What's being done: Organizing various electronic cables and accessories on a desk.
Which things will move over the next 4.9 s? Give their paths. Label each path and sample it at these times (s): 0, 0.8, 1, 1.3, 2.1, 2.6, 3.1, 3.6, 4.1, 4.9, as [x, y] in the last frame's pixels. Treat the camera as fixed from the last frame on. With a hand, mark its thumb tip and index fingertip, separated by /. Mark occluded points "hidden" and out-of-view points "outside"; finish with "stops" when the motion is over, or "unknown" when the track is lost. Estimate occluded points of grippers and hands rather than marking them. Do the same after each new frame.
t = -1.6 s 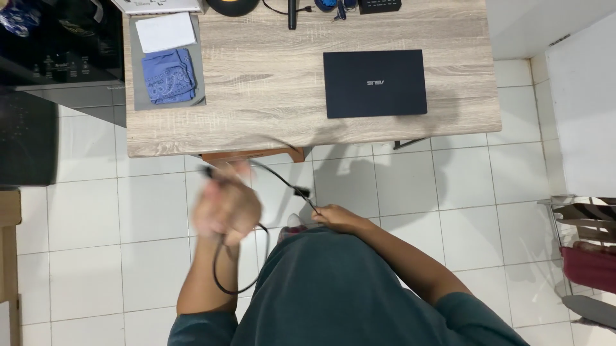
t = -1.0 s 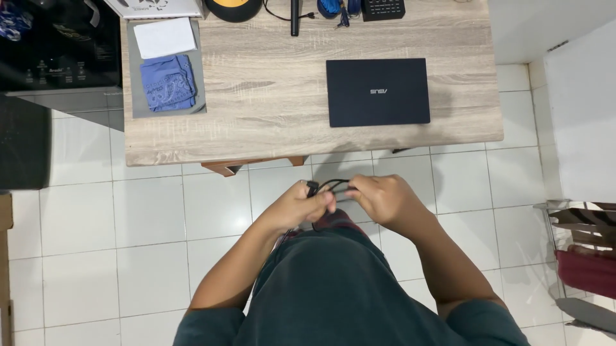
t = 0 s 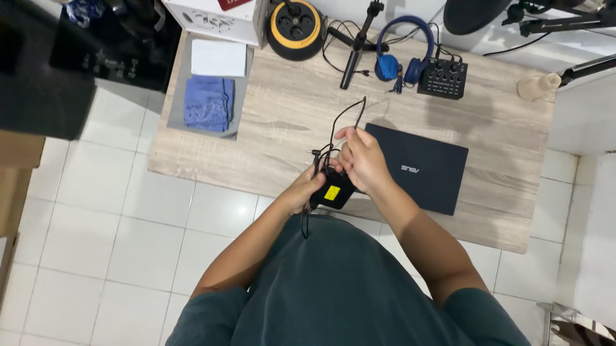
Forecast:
black laptop charger with cable: [329, 178] [283, 121] [275, 105] [279, 108] [274, 110] [268, 101] [267, 97] [266, 97] [267, 99] [282, 116]
white twist tie: hidden hidden hidden hidden [336, 66] [317, 44] [309, 44] stops
left hand: [325, 170]/[335, 164] [279, 105]/[283, 104] [263, 90]/[267, 92] [274, 107]/[278, 107] [275, 115]/[277, 120] [269, 114]/[274, 121] [271, 113]/[275, 119] [272, 114]/[275, 120] [274, 115]/[276, 121] [290, 119]/[279, 108]
right hand: [351, 129]/[338, 138] [317, 144]/[316, 119] [329, 123]/[336, 102] [340, 102]/[348, 86] [327, 68]/[339, 46] [310, 45]/[320, 22] [304, 42]/[309, 16] [302, 40]/[309, 14] [303, 45]/[305, 19] [333, 140]/[336, 128]

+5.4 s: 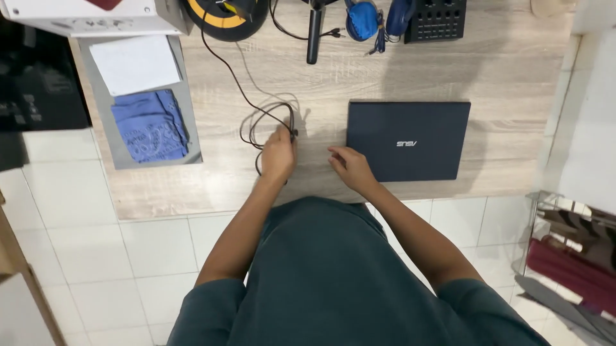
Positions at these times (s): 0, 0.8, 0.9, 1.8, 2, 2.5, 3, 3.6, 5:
black laptop charger with cable: [271, 123] [278, 113] [288, 117] [305, 151] [308, 149] [331, 142] [335, 146] [295, 150] [292, 172]
left hand: [296, 141]/[287, 126] [294, 133]/[288, 121] [300, 139]/[298, 125] [281, 141]/[295, 140] [258, 143]/[268, 134] [271, 159]/[273, 155] [319, 158]/[320, 150] [247, 151]/[268, 137] [303, 173]/[307, 177]
right hand: [331, 160]/[329, 149] [330, 159]/[325, 145] [324, 153]/[322, 135] [323, 142]/[316, 136] [334, 135]/[327, 131] [358, 119]/[350, 110] [371, 127]/[361, 109] [346, 174]/[342, 163] [304, 189]/[301, 182]

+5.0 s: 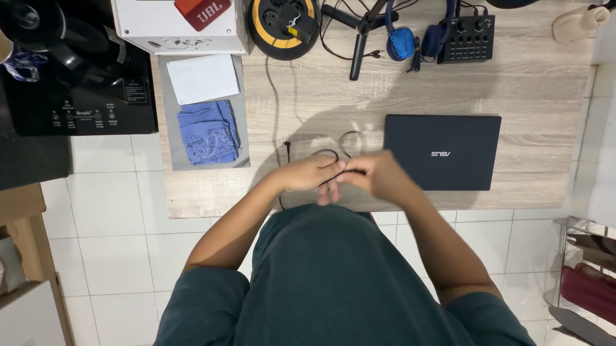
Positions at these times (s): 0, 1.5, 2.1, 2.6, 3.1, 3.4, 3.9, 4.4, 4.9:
black laptop charger with cable: [329, 165] [327, 155] [342, 150] [341, 151] [335, 155] [334, 158] [333, 154] [333, 142] [336, 143]
left hand: [340, 165]/[341, 173] [338, 145]/[342, 166] [354, 168]/[344, 176] [346, 166]/[343, 165] [343, 141]/[339, 143] [346, 144]/[338, 150] [344, 138]/[342, 143] [343, 127]/[337, 128] [346, 139]/[345, 127]
right hand: [340, 181]/[337, 175] [347, 161]/[349, 155] [353, 162]/[354, 137] [345, 157]/[350, 151] [357, 142]/[351, 140] [368, 129]/[365, 120] [370, 144]/[364, 135] [364, 118]/[361, 122] [359, 146]/[351, 141]

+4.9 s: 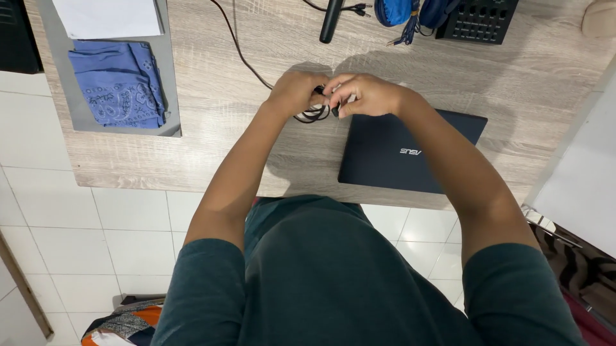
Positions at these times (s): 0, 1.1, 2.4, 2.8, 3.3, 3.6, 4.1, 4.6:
black laptop charger with cable: [314, 108] [314, 98] [300, 96] stops
left hand: [326, 102]/[327, 87] [311, 88]/[324, 71] [292, 89]/[290, 86] [295, 92]/[292, 86] [294, 93]/[291, 87] [294, 93]/[291, 85] [299, 94]/[289, 59] [299, 100]/[291, 71]
right hand: [341, 117]/[332, 109] [364, 119]/[351, 107] [291, 54]/[285, 31] outside outside outside outside outside

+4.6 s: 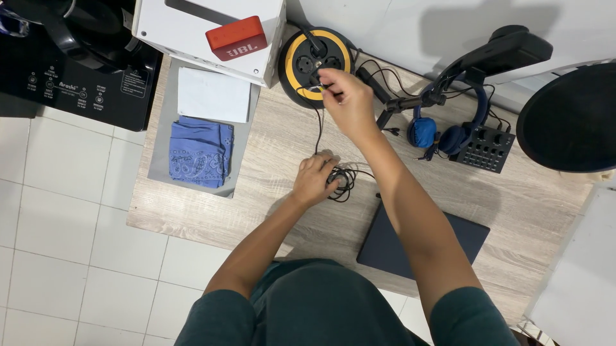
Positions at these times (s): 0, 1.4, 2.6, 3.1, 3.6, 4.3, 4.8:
black laptop charger with cable: [340, 183] [343, 194] [343, 193] [354, 197] [356, 185] [358, 188] [356, 195]
white twist tie: [324, 86] [335, 172] hidden [327, 151] [334, 165] [350, 170] [352, 174]
left hand: [338, 182]/[336, 160] [336, 186]/[327, 162] [342, 182]/[331, 161] [329, 154]/[327, 147] [326, 166]/[327, 161] [349, 183]/[348, 175] [349, 183]/[355, 184]
right hand: [324, 90]/[322, 70] [336, 167]/[330, 166] [343, 189]/[335, 176] [347, 182]/[341, 175] [358, 170]/[351, 167] stops

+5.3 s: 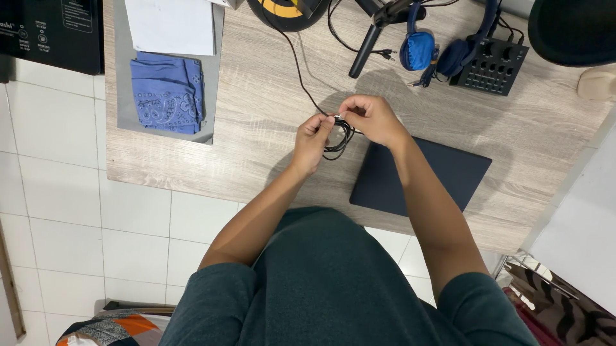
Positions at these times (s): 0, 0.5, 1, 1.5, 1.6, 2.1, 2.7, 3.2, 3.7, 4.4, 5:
black laptop charger with cable: [336, 136] [336, 138] [336, 138] [331, 141] [332, 139] [332, 137] [331, 140] [330, 135] [332, 134] [329, 134] [329, 120]
left hand: [331, 118]/[336, 120] [331, 118]/[336, 123] [330, 120]/[336, 122] [328, 115]/[334, 121] [329, 115]/[334, 123] [330, 119]/[335, 122] [330, 117]/[332, 125] [327, 115]/[328, 123] [326, 114]/[332, 109] [319, 114]/[323, 118] [326, 115]/[324, 103]
right hand: [343, 116]/[340, 115] [344, 123]/[345, 120] [340, 120]/[335, 109] [337, 133]/[332, 118] [336, 132]/[334, 114] [339, 130]/[338, 117] [337, 127]/[340, 125] [335, 137]/[337, 134] [338, 136]/[340, 132] [337, 123]/[335, 121] [338, 123]/[337, 126]

